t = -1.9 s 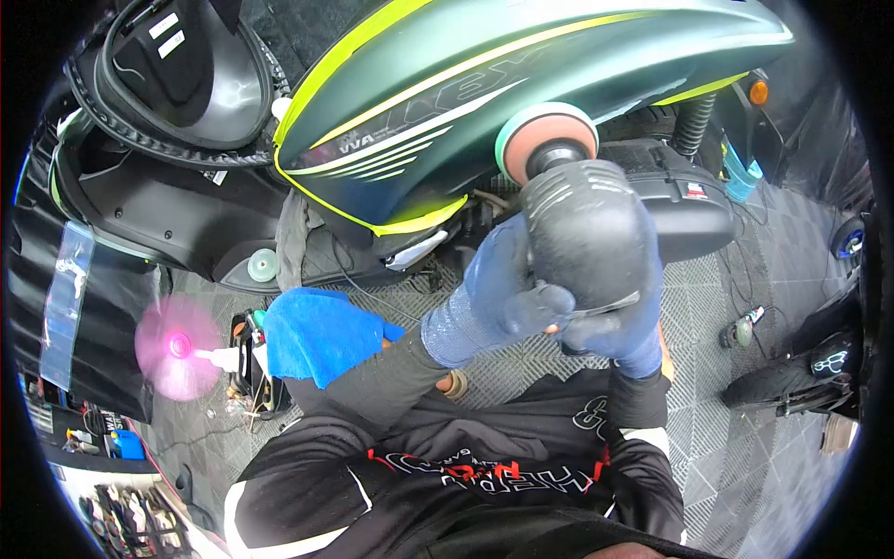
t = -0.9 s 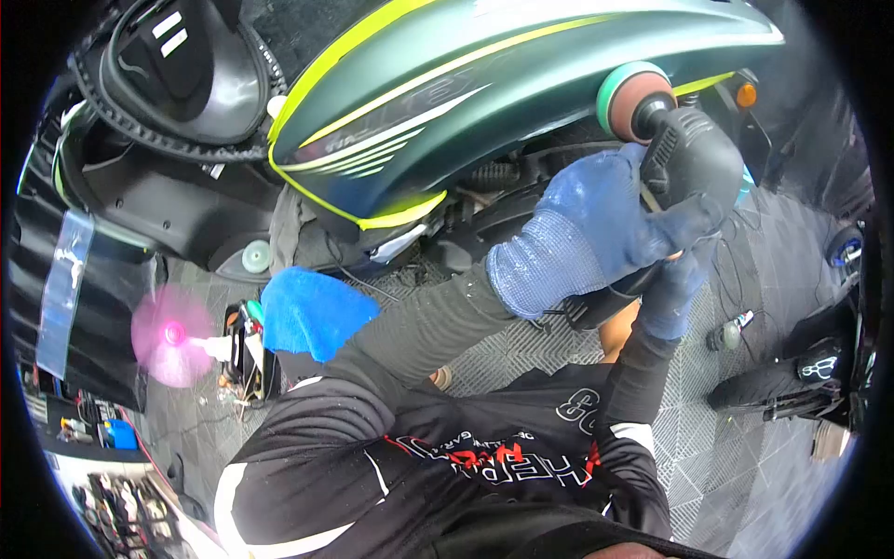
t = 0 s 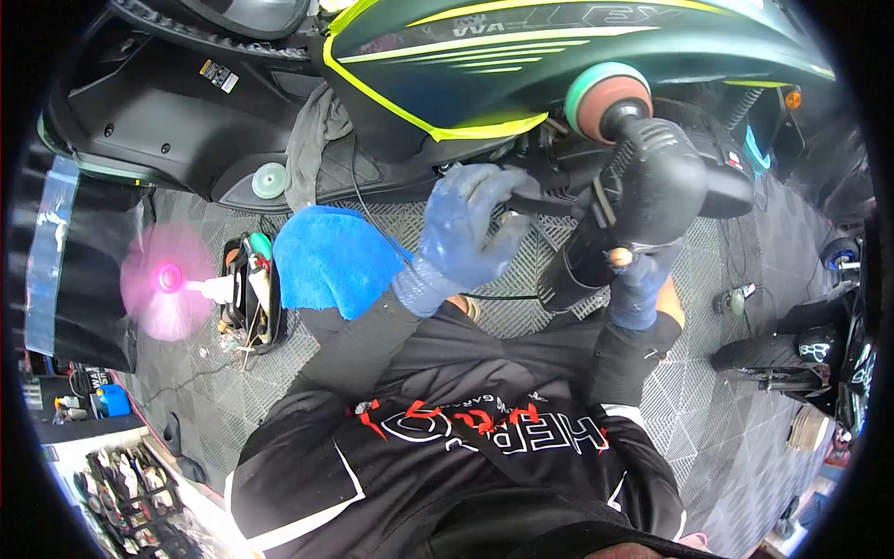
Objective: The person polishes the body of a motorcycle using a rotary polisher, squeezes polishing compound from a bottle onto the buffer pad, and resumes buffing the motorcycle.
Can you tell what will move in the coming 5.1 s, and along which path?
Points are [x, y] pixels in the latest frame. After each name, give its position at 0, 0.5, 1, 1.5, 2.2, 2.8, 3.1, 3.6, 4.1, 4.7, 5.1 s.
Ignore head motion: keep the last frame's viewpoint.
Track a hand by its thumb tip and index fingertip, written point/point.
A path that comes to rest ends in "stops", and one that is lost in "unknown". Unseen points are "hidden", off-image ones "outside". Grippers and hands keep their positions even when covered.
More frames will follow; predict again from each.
rotary polisher with green pad: [631, 189] [510, 202] [415, 215] [440, 205] [516, 302] [470, 217] [446, 212] [435, 205] [449, 204] [460, 200] [415, 205]
left hand: [517, 221]/[520, 174] [468, 358]/[462, 257] [310, 347]/[288, 257] [340, 301]/[325, 211] [469, 201]/[457, 209] [422, 357]/[413, 266] [384, 316]/[385, 233] [373, 298]/[375, 214] [387, 301]/[379, 213] [387, 295]/[386, 209] [353, 293]/[357, 215]
right hand: [608, 245]/[642, 163] [510, 319]/[551, 176] [489, 323]/[460, 197] [489, 252]/[499, 172] [499, 381]/[542, 247] [512, 249]/[509, 198] [480, 230]/[487, 193] [464, 229]/[475, 188] [488, 217]/[490, 185] [516, 216]/[503, 183] [443, 219]/[446, 181]

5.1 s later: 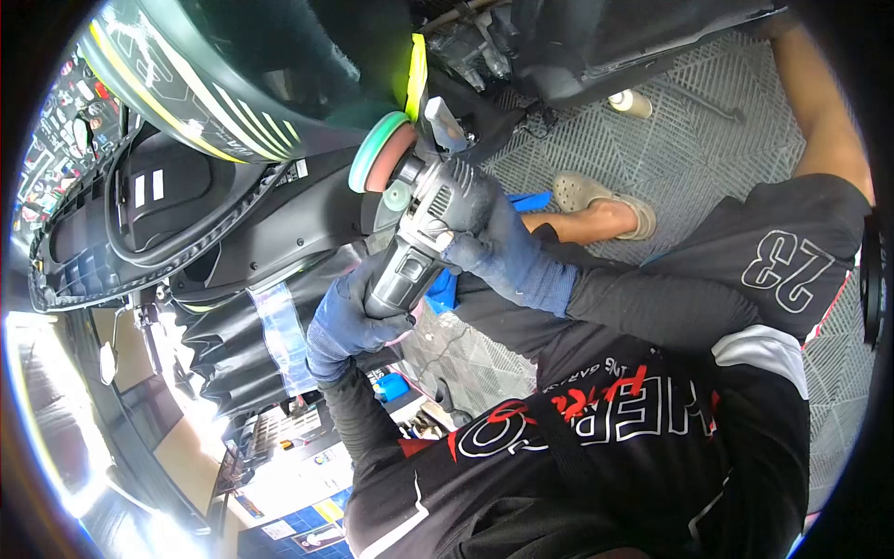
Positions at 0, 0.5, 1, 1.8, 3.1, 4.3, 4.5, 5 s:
rotary polisher with green pad: [422, 221] [428, 209] [437, 193] [427, 212] [428, 216] [449, 176] [443, 198] [440, 201]
left hand: [410, 322]/[399, 248] [413, 329]/[398, 244] [420, 325]/[402, 236] [415, 318]/[399, 238] [425, 319]/[416, 254] [449, 316]/[426, 235] [440, 319]/[428, 248] [436, 315]/[423, 239]
right hand: [427, 239]/[433, 176] [435, 233]/[443, 161] [444, 229]/[470, 150] [431, 238]/[440, 164] [444, 241]/[445, 186] [466, 212]/[476, 126] [454, 233]/[462, 155] [446, 232]/[453, 163]

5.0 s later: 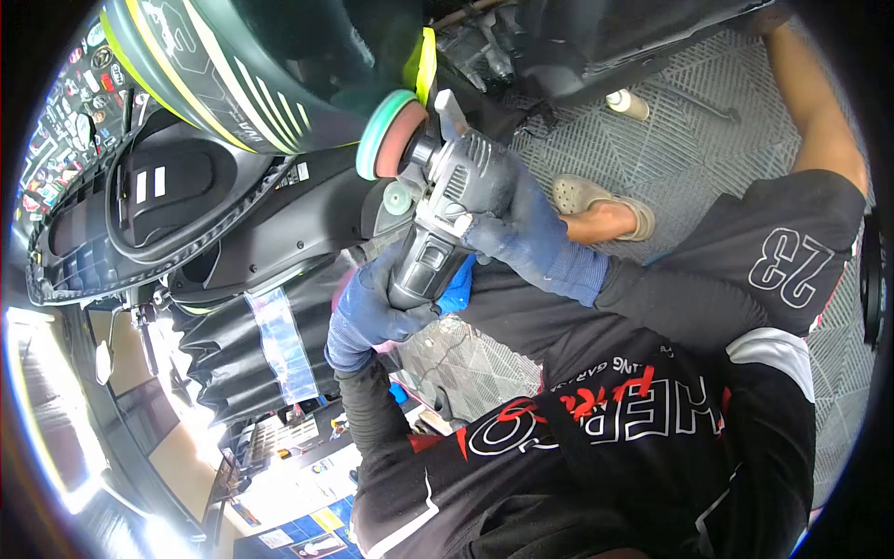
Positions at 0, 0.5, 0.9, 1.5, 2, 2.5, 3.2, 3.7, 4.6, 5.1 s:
rotary polisher with green pad: [444, 196] [472, 138] [456, 174] [440, 196] [453, 140] [440, 203] [426, 194] [412, 204] [416, 213] [406, 217]
left hand: [439, 311]/[426, 236] [468, 302]/[425, 204] [445, 306]/[428, 227] [440, 311]/[425, 235] [452, 314]/[428, 215] [436, 316]/[428, 251] [423, 324]/[412, 246] [409, 334]/[406, 256] [411, 327]/[409, 264] [402, 334]/[398, 275]
right hand: [451, 224]/[457, 158] [497, 155]/[506, 83] [462, 211]/[480, 130] [445, 226]/[463, 160] [471, 180]/[494, 78] [448, 224]/[467, 163] [425, 248]/[461, 140] [440, 294]/[412, 146] [437, 282]/[408, 167] [424, 302]/[407, 167]

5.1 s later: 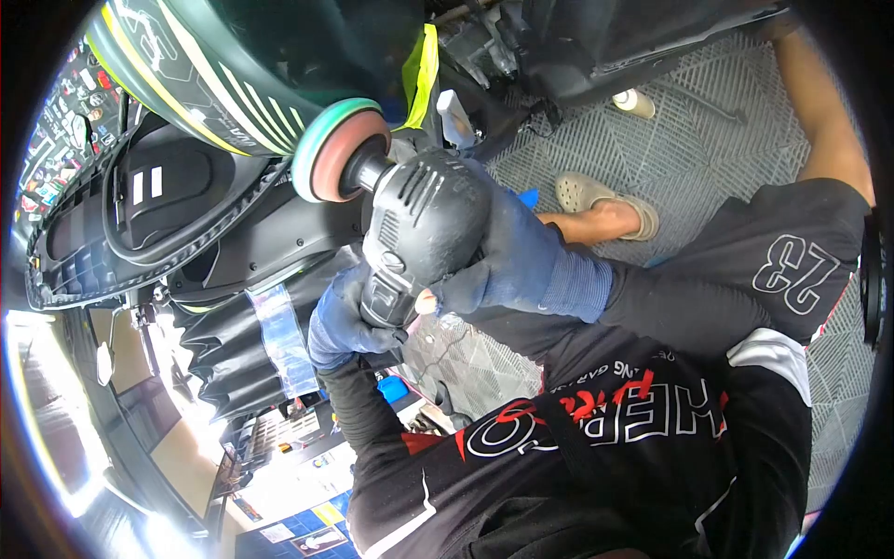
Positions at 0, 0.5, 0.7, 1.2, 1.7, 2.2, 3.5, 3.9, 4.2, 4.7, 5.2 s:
rotary polisher with green pad: [408, 221] [427, 219] [420, 220] [390, 216] [420, 220] [398, 216] [383, 224] [416, 220] [418, 213] [402, 174] [453, 182]
left hand: [403, 339]/[399, 277] [415, 323]/[420, 260] [408, 330]/[413, 265] [396, 347]/[387, 268] [408, 333]/[412, 259] [392, 348]/[391, 272] [389, 346]/[395, 259] [400, 322]/[410, 261] [400, 326]/[412, 254] [404, 323]/[409, 250] [438, 317]/[460, 239]
right hand: [427, 313]/[409, 171] [440, 264]/[423, 185] [437, 285]/[407, 191] [387, 352]/[382, 161] [428, 303]/[417, 165] [392, 342]/[396, 159] [398, 351]/[404, 163] [434, 281]/[413, 187] [441, 295]/[409, 181] [411, 299]/[435, 133] [448, 270]/[444, 126]

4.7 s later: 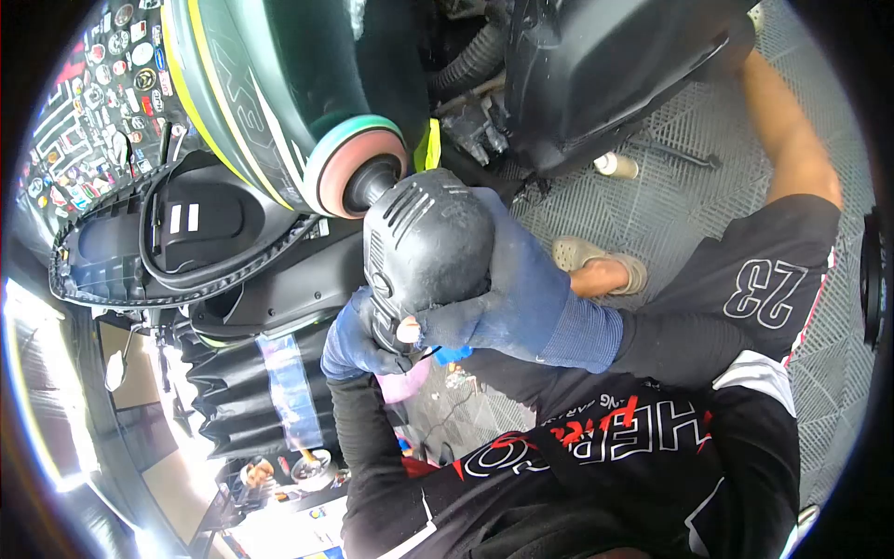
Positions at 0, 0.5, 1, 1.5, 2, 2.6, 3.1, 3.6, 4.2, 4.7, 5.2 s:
rotary polisher with green pad: [412, 235] [450, 241] [480, 196] [492, 128] [556, 130] [488, 201] outside [558, 104] [541, 76] [609, 121] [541, 130]
left hand: [409, 354]/[416, 297] [438, 352]/[458, 290] [519, 304]/[533, 245] [592, 198]/[487, 110] [619, 208]/[497, 121] [464, 226]/[510, 140] [685, 145]/[569, 15] [622, 208]/[570, 91] [592, 200]/[529, 94] [646, 138]/[646, 69] [619, 186]/[563, 94]
right hand: [415, 322]/[437, 204] [443, 304]/[443, 199] [456, 244]/[457, 149] [516, 253]/[455, 80] [624, 246]/[592, 72] [578, 246]/[520, 109] [621, 211]/[600, 14] [605, 213]/[585, 96] [559, 225]/[526, 156] [644, 160]/[627, 132] [608, 196]/[567, 65]

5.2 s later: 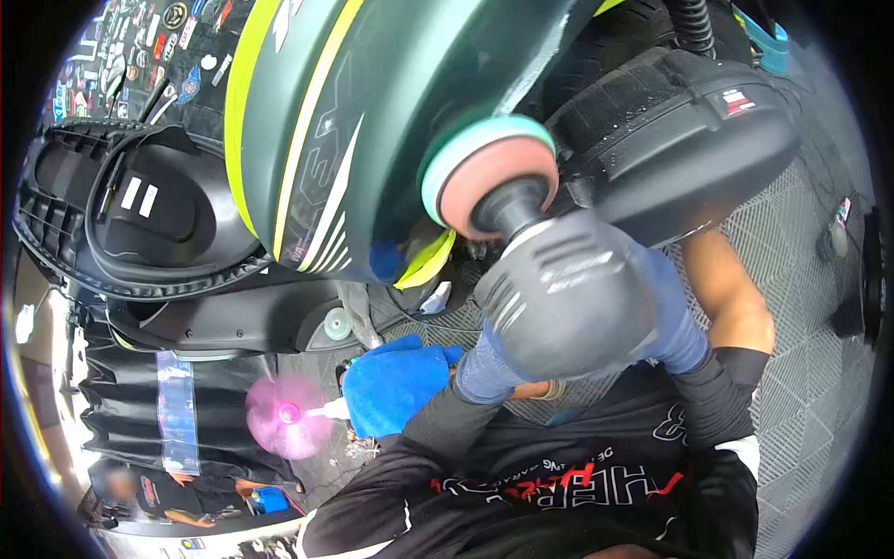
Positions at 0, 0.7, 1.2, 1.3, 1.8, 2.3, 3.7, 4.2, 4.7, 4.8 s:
rotary polisher with green pad: [552, 273] [547, 291] [578, 266] [616, 232] [560, 280] [626, 232] [472, 306] [422, 337] [400, 348] [397, 350]
left hand: [599, 333]/[584, 250] [587, 345]/[566, 273] [607, 328]/[593, 246] [642, 341]/[607, 221] [601, 344]/[583, 256] [630, 331]/[601, 231] [483, 403]/[448, 322] [437, 394]/[404, 318] [420, 397]/[411, 332] [420, 395]/[407, 329]
right hand: [588, 339]/[597, 228] [567, 343]/[565, 245] unknown

